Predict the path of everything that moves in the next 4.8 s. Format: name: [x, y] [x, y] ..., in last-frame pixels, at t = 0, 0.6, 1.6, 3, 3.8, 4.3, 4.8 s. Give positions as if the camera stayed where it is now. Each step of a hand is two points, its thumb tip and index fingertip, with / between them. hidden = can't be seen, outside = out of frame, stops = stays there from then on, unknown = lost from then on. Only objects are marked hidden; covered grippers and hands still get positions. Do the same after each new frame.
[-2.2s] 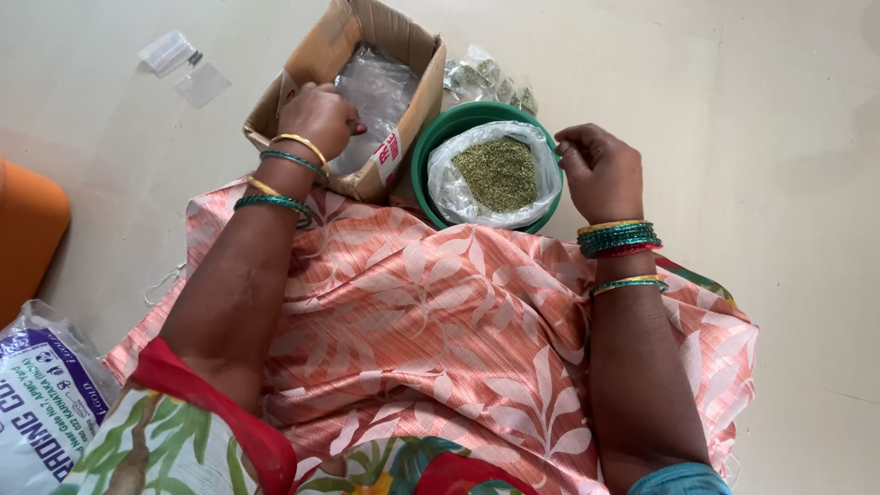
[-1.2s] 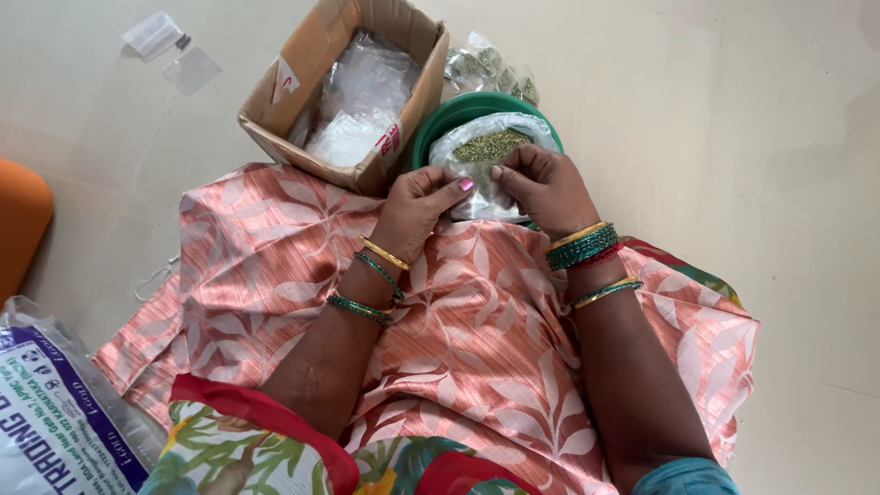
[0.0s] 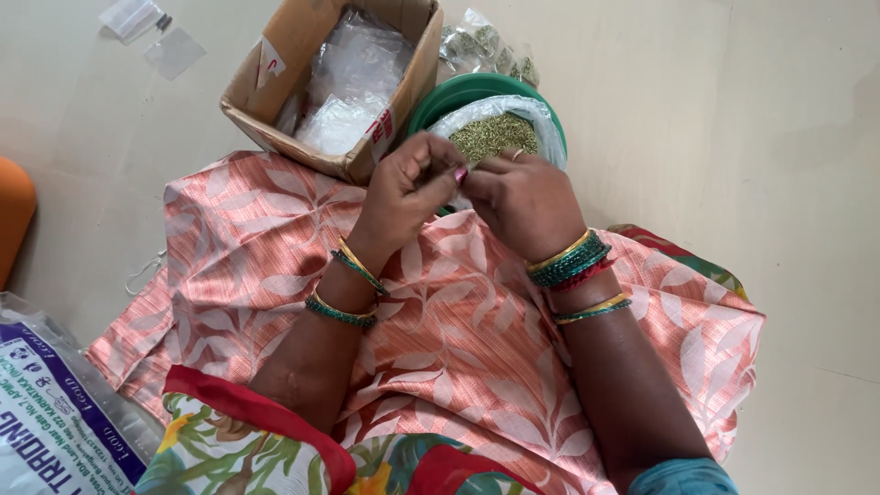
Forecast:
small clear plastic pouch: [462, 191] [459, 188] [465, 188] [467, 189] [465, 181] [474, 177] [475, 176]
left hand: [458, 178]/[456, 170] [473, 196]/[468, 164] [483, 206]/[482, 169] [493, 206]/[493, 166] [486, 200]/[477, 160] [492, 199]/[469, 161] [499, 198]/[485, 163]
right hand: [467, 206]/[463, 192] [487, 195]/[467, 190] [501, 174]/[492, 156] [479, 184]/[463, 166] [496, 196]/[486, 179] [503, 177]/[498, 171] [493, 170]/[485, 154]

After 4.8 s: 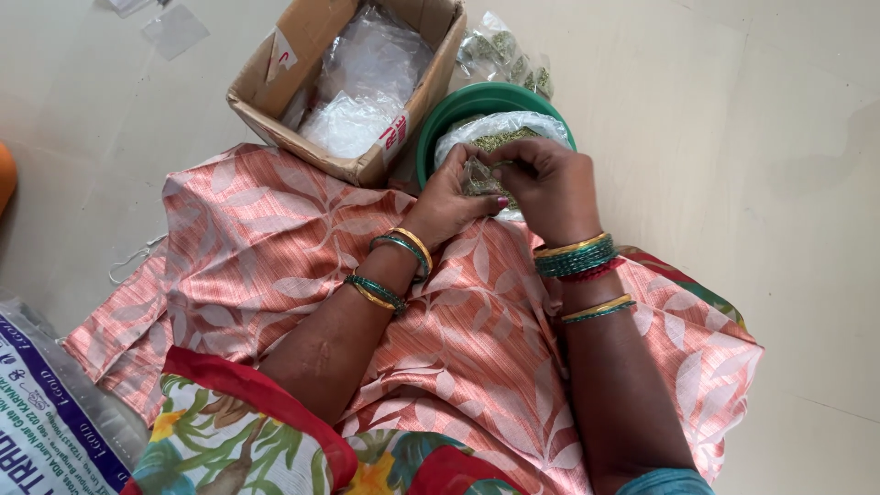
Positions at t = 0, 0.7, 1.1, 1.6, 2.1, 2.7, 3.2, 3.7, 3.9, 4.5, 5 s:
left hand: [505, 200]/[492, 164] [502, 200]/[489, 159] [500, 199]/[489, 162] [493, 199]/[486, 159] [490, 178]/[501, 163] [484, 167]/[500, 163] [481, 170]/[498, 165] [481, 169]/[499, 160] [480, 167]/[501, 159] [499, 196]/[507, 155] [497, 189]/[505, 160]
right hand: [503, 172]/[496, 155] [488, 179]/[470, 158] [517, 161]/[504, 148] [491, 186]/[470, 169] [506, 170]/[503, 157] [507, 176]/[498, 144] [499, 168]/[513, 164] [505, 170]/[517, 166] [510, 173]/[518, 158] [508, 179]/[496, 167] [504, 186]/[507, 173]

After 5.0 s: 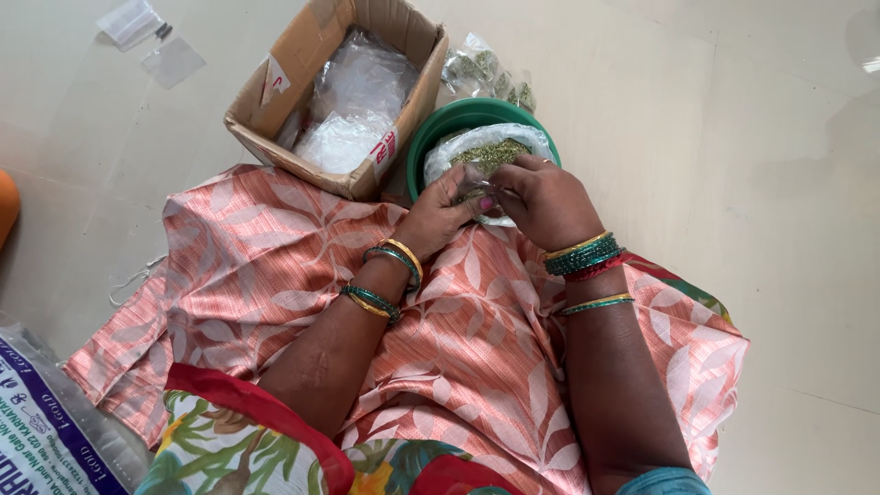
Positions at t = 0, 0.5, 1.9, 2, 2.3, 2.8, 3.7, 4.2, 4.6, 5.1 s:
small clear plastic pouch: [477, 184] [485, 189] [550, 80] [557, 106] stops
small clear plastic pouch: hidden hidden hidden hidden hidden hidden [506, 184] [461, 134] [481, 205] [488, 223]
left hand: [488, 200]/[495, 172] [487, 196]/[496, 192] [339, 116]/[328, 95] [349, 152]/[330, 123] [332, 142]/[327, 136] [337, 94]/[326, 88] [478, 180]/[481, 182] [459, 139]/[462, 143] [476, 195]/[467, 201] [483, 209]/[479, 212]
right hand: [495, 197]/[497, 184] [494, 190]/[511, 169] [573, 123]/[561, 85] [582, 110]/[578, 63] [630, 93]/[667, 41] [614, 140]/[635, 98] [549, 176]/[548, 173] [433, 399]/[437, 355] [516, 211]/[486, 195] [503, 229]/[503, 226]

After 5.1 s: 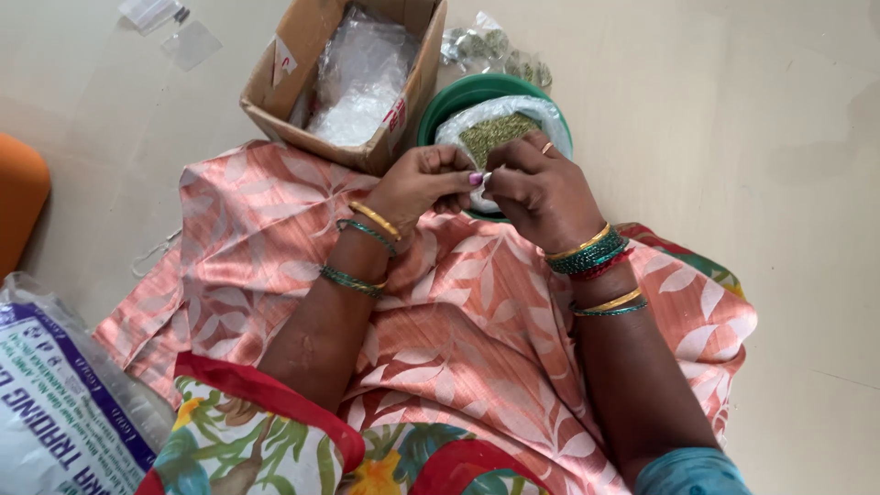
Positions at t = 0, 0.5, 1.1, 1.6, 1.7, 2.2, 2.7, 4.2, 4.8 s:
small clear plastic pouch: [481, 188] [467, 176] [469, 177] [478, 185] [480, 205] [488, 191] [492, 185] [466, 167] [477, 172]
green bowl with bag of seeds: [495, 146] [495, 146] [495, 146] [495, 146] [495, 146] [495, 146] [495, 146] [502, 168] [498, 162]
left hand: [477, 175]/[473, 179] [466, 187]/[472, 166] [470, 176]/[457, 147] [489, 225]/[495, 155] [492, 235]/[511, 165] [508, 211]/[508, 171] [507, 215]/[509, 175] [491, 183]/[485, 149] [492, 186]/[488, 157]
right hand: [496, 193]/[495, 190] [485, 197]/[479, 187] [489, 228]/[485, 220] [490, 219]/[471, 194] [493, 229]/[470, 211] [527, 198]/[493, 184] [511, 205]/[481, 195] [493, 201]/[494, 199] [513, 163]/[507, 150]

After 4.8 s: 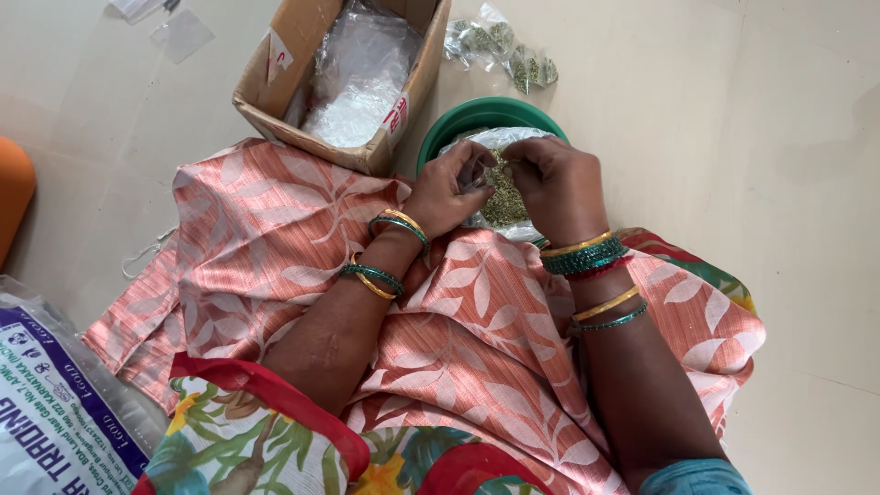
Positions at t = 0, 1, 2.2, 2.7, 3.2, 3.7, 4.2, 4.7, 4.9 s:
small clear plastic pouch: [476, 175] [474, 176] [478, 177] [478, 174] [477, 176] [479, 174] [475, 184] [484, 192] [486, 187]
left hand: [491, 189]/[487, 160] [490, 190]/[488, 163] [496, 192]/[492, 160] [492, 192]/[490, 160] [490, 191]/[489, 161] [494, 193]/[489, 157] [489, 165]/[496, 162] [469, 167]/[496, 164] [498, 192]/[502, 178]
right hand: [513, 167]/[508, 154] [514, 187]/[506, 178] [498, 176]/[489, 161] [524, 173]/[516, 163] [512, 188]/[508, 188] [503, 169]/[490, 155] [533, 166]/[516, 143] [496, 176]/[508, 170] [503, 172]/[524, 172]

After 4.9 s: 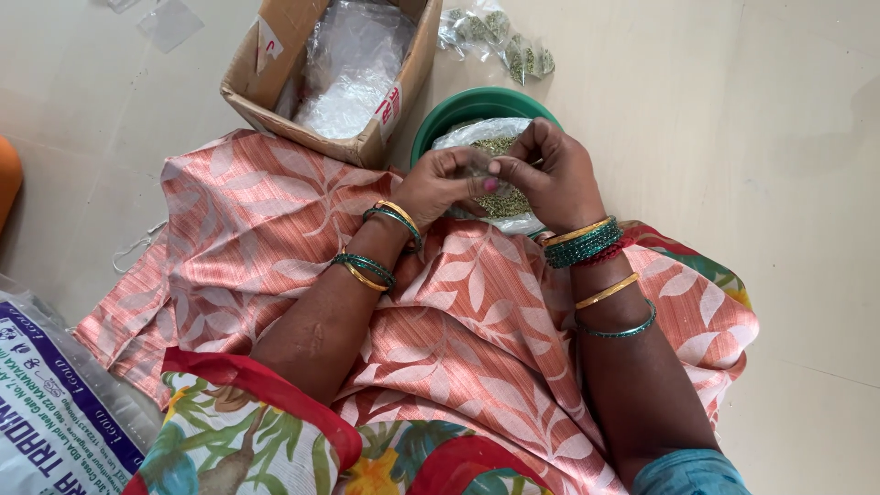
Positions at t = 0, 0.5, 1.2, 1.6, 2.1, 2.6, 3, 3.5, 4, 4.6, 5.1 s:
small clear plastic pouch: [481, 177] [477, 168] [592, 69] [547, 100] [545, 81] stops
left hand: [493, 182]/[498, 168] [487, 178]/[488, 170] [475, 138]/[479, 129] [470, 137]/[476, 133] [470, 136]/[477, 130] [461, 139]/[464, 138] [447, 136]/[452, 138] [435, 121]/[436, 127] [400, 105]/[427, 109] [420, 107]/[445, 119] [470, 159]/[473, 157]
right hand: [498, 162]/[519, 161] [495, 162]/[500, 159] [621, 50]/[628, 43] [560, 101]/[550, 92] [609, 27]/outside [414, 366]/[370, 332] [399, 314]/[388, 302] [397, 361]/[382, 347] [387, 359]/[389, 315] [431, 248]/[411, 233] [505, 159]/[504, 161]

